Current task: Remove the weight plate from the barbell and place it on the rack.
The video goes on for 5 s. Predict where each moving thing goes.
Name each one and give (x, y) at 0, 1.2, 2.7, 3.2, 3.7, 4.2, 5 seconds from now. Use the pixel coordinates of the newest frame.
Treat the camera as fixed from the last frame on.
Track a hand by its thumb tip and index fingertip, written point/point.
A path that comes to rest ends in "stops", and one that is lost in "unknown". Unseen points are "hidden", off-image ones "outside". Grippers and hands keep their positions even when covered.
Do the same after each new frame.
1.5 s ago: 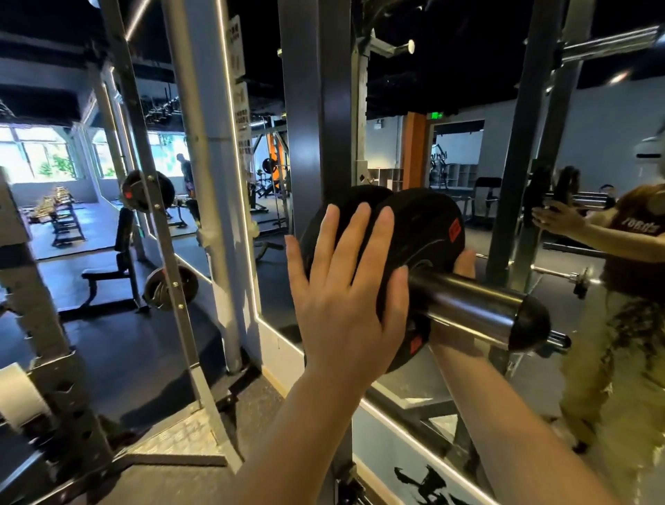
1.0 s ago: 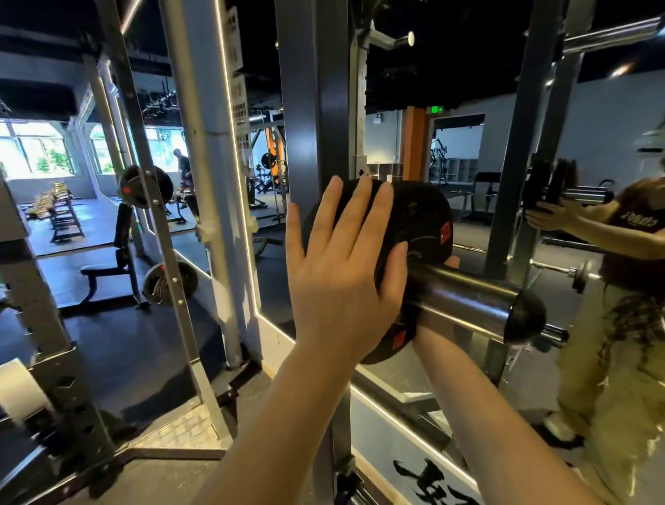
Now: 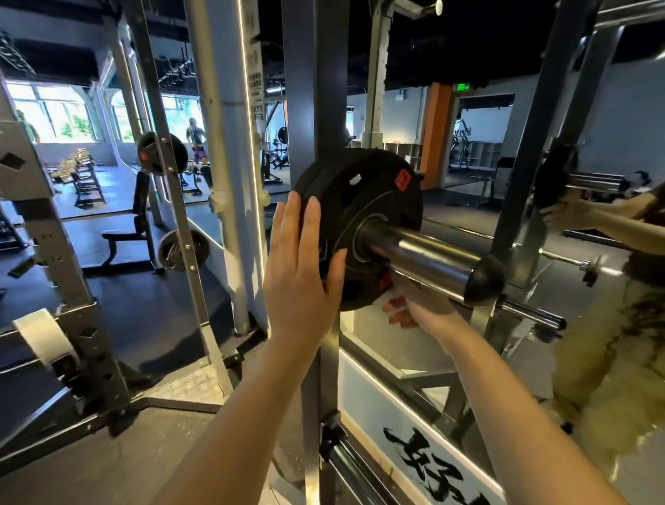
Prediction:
left hand: (337, 243)/(303, 199) outside unknown
right hand: (390, 286)/(382, 297) outside unknown

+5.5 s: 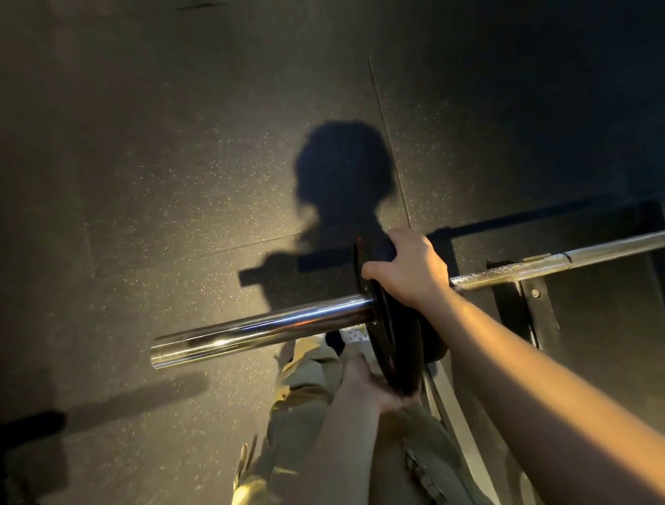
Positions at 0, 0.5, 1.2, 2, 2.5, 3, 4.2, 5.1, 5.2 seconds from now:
black 5 kg weight plate with grip holes: (393, 314) (361, 320) (335, 323) (299, 332) (225, 350) (219, 336) (150, 353) (150, 359) (153, 359)
left hand: (369, 349)/(402, 368) (360, 356)/(380, 371) (336, 367)/(353, 375) (301, 375)/(321, 377) (228, 399)/(246, 392) (234, 371)/(195, 344) (155, 337)/(124, 330) (146, 340)/(134, 337) (149, 350)/(133, 345)
right hand: (361, 267)/(378, 254) (322, 270)/(341, 240) (301, 274)/(325, 240) (253, 283)/(282, 257) (177, 297)/(222, 258) (186, 293)/(226, 262) (202, 339)/(230, 316) (283, 347)/(271, 317) (283, 345)/(270, 316)

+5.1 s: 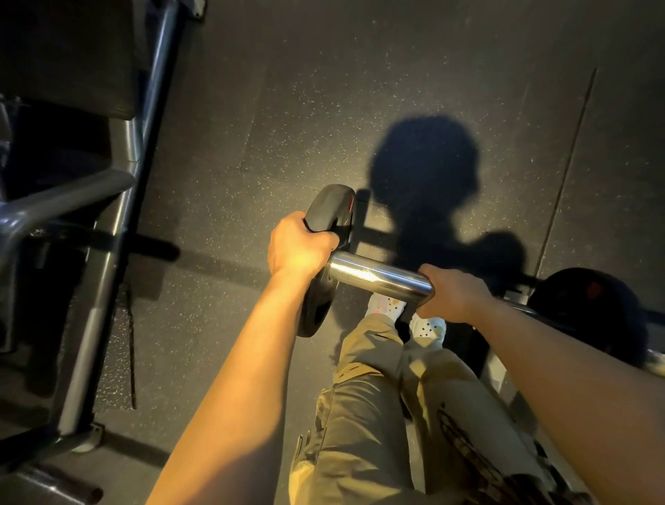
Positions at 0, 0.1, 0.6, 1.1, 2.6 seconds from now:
black 5 kg weight plate with grip holes: (327, 258) (328, 259) (325, 256) (321, 253) (276, 255)
left hand: (335, 241)/(326, 234) (331, 251)/(321, 239) (321, 243)/(310, 235) (313, 269)/(307, 258) (259, 295)/(267, 288)
right hand: (416, 311)/(414, 278) (416, 309)/(414, 277) (415, 307)/(414, 276) (414, 309)/(415, 277) (270, 219)/(287, 200)

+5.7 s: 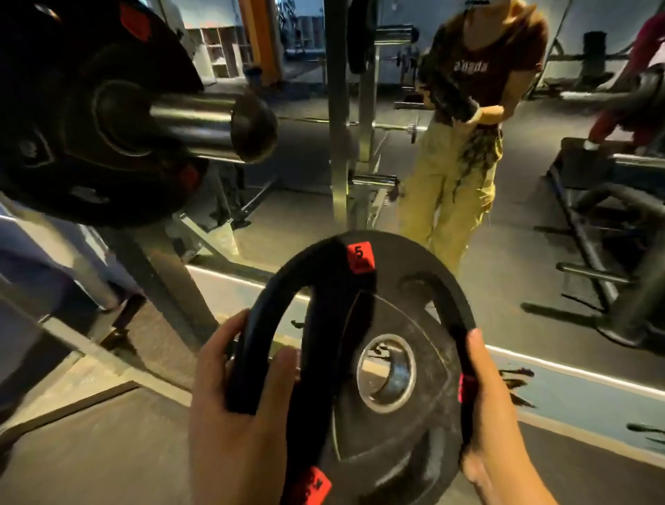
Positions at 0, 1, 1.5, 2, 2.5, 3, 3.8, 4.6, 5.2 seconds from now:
black 5 kg weight plate with grip holes: (364, 375) (324, 386) (315, 388) (318, 385) (318, 386) (313, 388) (317, 367) (311, 374) (305, 366)
left hand: (302, 340)/(266, 311) (292, 354)/(286, 334) (289, 357)/(287, 334) (291, 354)/(297, 330) (296, 356)/(296, 335) (298, 352)/(294, 323) (312, 387)/(296, 352) (303, 355)/(293, 323) (302, 364)/(287, 334)
right hand: (467, 330)/(425, 324) (353, 365)/(340, 391) (346, 386)/(333, 420) (343, 392)/(344, 416) (313, 357)/(324, 368) (302, 376)/(315, 371) (303, 404)/(307, 367) (307, 386)/(306, 381) (286, 337)/(295, 353)

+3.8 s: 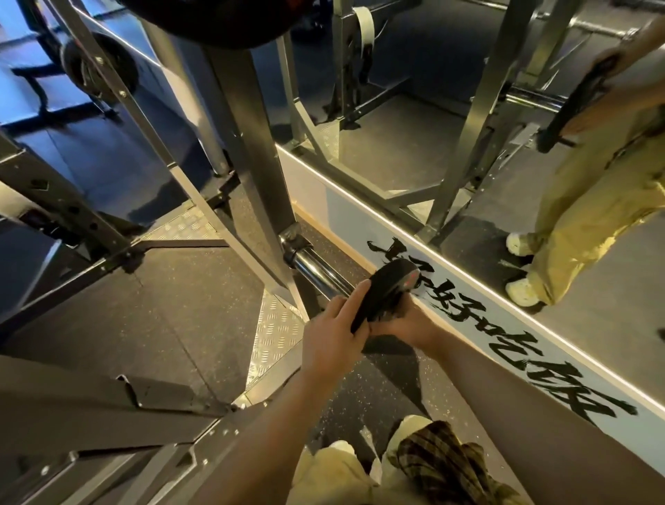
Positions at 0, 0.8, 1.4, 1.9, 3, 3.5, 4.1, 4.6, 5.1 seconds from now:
black 5 kg weight plate with grip holes: (380, 300) (372, 304) (368, 293) (353, 291) (323, 295) (333, 274) (315, 295) (323, 284) (313, 288)
left hand: (368, 317)/(363, 276) (371, 281)/(371, 243) (366, 290)/(361, 253) (347, 309)/(330, 268) (321, 329)/(279, 295) (321, 297)/(308, 270) (315, 333)/(281, 295) (299, 310)/(287, 275) (316, 328)/(286, 292)
right hand: (354, 329)/(370, 294) (363, 314)/(363, 307) (358, 256)/(362, 275) (342, 256)/(365, 268) (310, 265)/(319, 273) (342, 236)/(347, 248) (307, 248)/(317, 260) (336, 230)/(336, 248) (319, 236)/(322, 249)

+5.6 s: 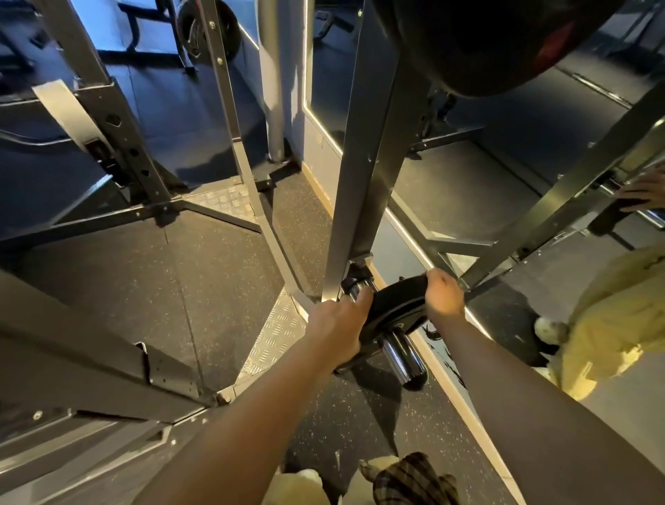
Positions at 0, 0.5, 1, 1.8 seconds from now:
black 5 kg weight plate with grip holes: (390, 315) (374, 321) (393, 299) (367, 308)
left hand: (358, 325)/(365, 284) (360, 352)/(346, 302) (357, 307)/(371, 264) (352, 332)/(335, 307)
right hand: (433, 275)/(427, 288) (383, 271)/(386, 287) (417, 268)/(418, 276) (395, 258)/(386, 276)

